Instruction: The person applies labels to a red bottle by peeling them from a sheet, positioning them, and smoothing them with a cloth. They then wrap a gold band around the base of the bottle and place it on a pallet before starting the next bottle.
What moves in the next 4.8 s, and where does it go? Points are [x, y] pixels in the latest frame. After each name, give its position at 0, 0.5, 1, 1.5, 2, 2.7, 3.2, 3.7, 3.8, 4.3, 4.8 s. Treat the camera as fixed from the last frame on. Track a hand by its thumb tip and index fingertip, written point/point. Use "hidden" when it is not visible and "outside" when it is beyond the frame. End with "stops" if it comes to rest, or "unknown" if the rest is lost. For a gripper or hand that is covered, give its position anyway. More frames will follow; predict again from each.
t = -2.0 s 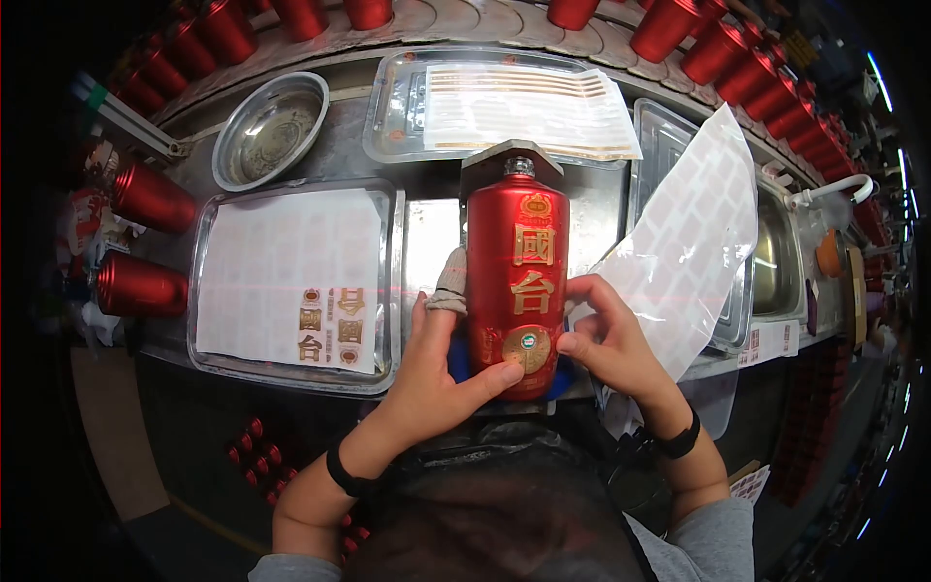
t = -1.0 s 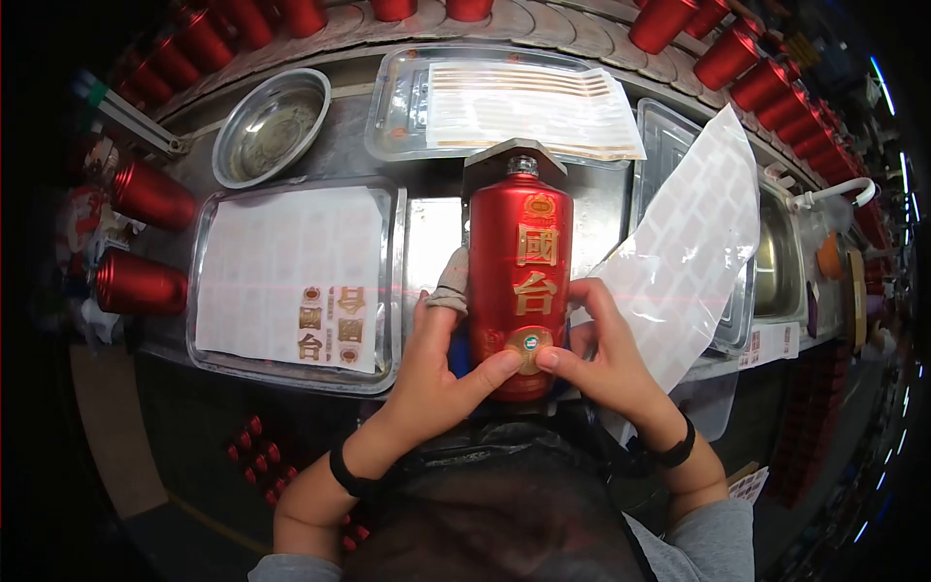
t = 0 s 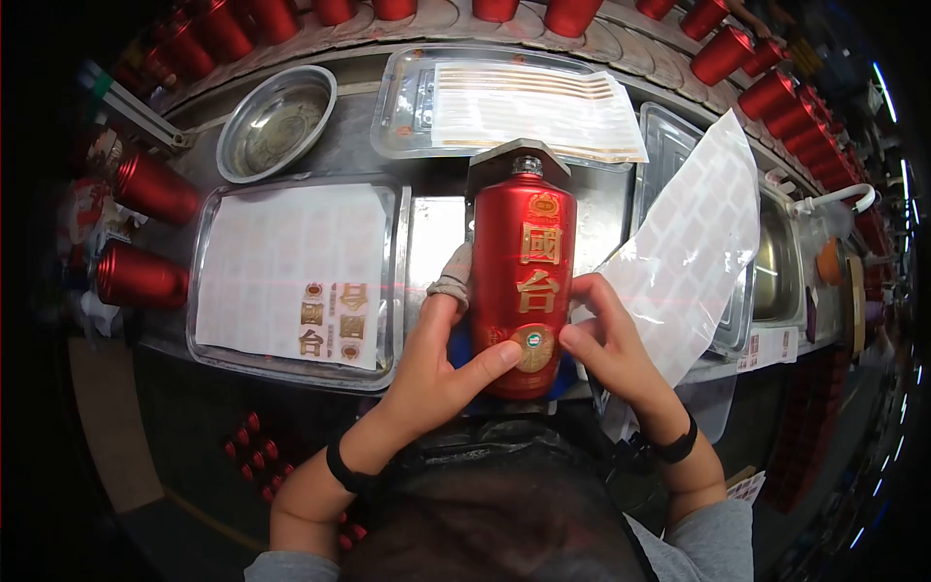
left hand: [519, 352]/[473, 250] [511, 343]/[476, 250] [504, 325]/[478, 250] [515, 339]/[468, 251] [506, 375]/[467, 265] [505, 373]/[466, 265] [484, 351]/[455, 270] [513, 373]/[466, 276] [513, 373]/[467, 277] [513, 379]/[466, 278] [502, 377]/[467, 287]
right hand: [553, 331]/[562, 296] [544, 340]/[561, 298] [542, 339]/[559, 297] [539, 343]/[559, 299] [547, 376]/[566, 296] [548, 369]/[564, 299] [565, 346]/[577, 308] [551, 370]/[567, 358] [552, 374]/[568, 357] [550, 374]/[568, 356] [544, 380]/[569, 357]

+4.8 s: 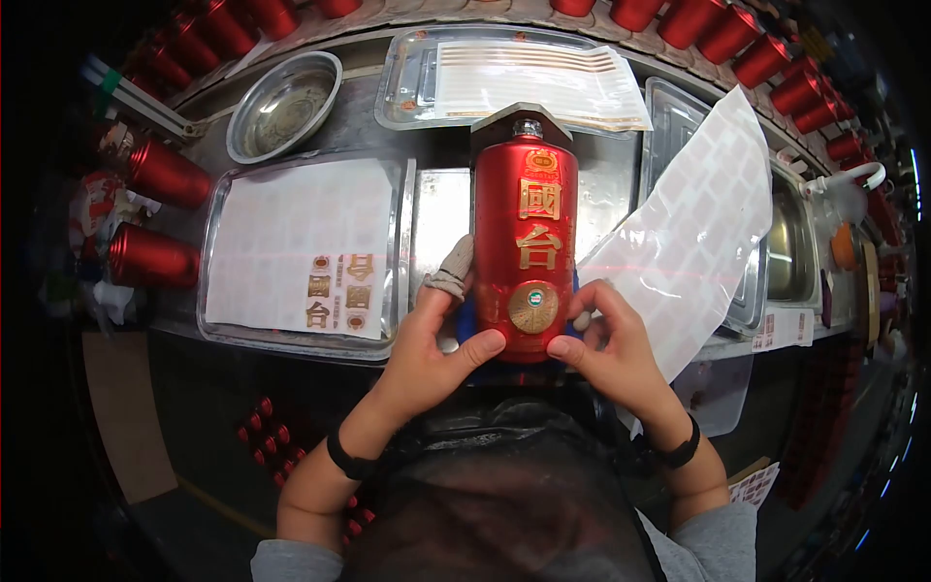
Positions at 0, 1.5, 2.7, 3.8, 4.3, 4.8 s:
folded grey-blue cloth: hidden [614, 311] [561, 331] [490, 394] [566, 390] [605, 364]
left hand: [503, 337]/[469, 248] [518, 326]/[469, 241] [486, 318]/[470, 250] [472, 326]/[470, 263] [499, 345]/[469, 261] [526, 370]/[476, 250]
right hand: [549, 343]/[575, 321] [602, 304]/[619, 259] [569, 367]/[545, 356] [495, 418]/[463, 412] [555, 398]/[564, 382] [600, 353]/[611, 309]

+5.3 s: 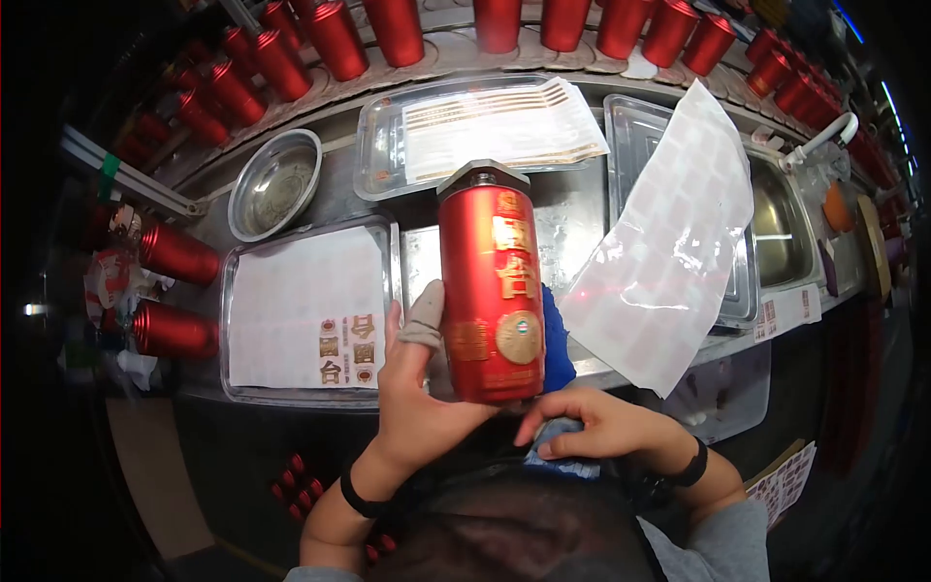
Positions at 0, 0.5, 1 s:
left hand: [511, 396]/[442, 290] [481, 339]/[445, 280] [488, 339]/[447, 278]
right hand: [546, 457]/[525, 445] [533, 336]/[552, 340] [521, 337]/[549, 340]

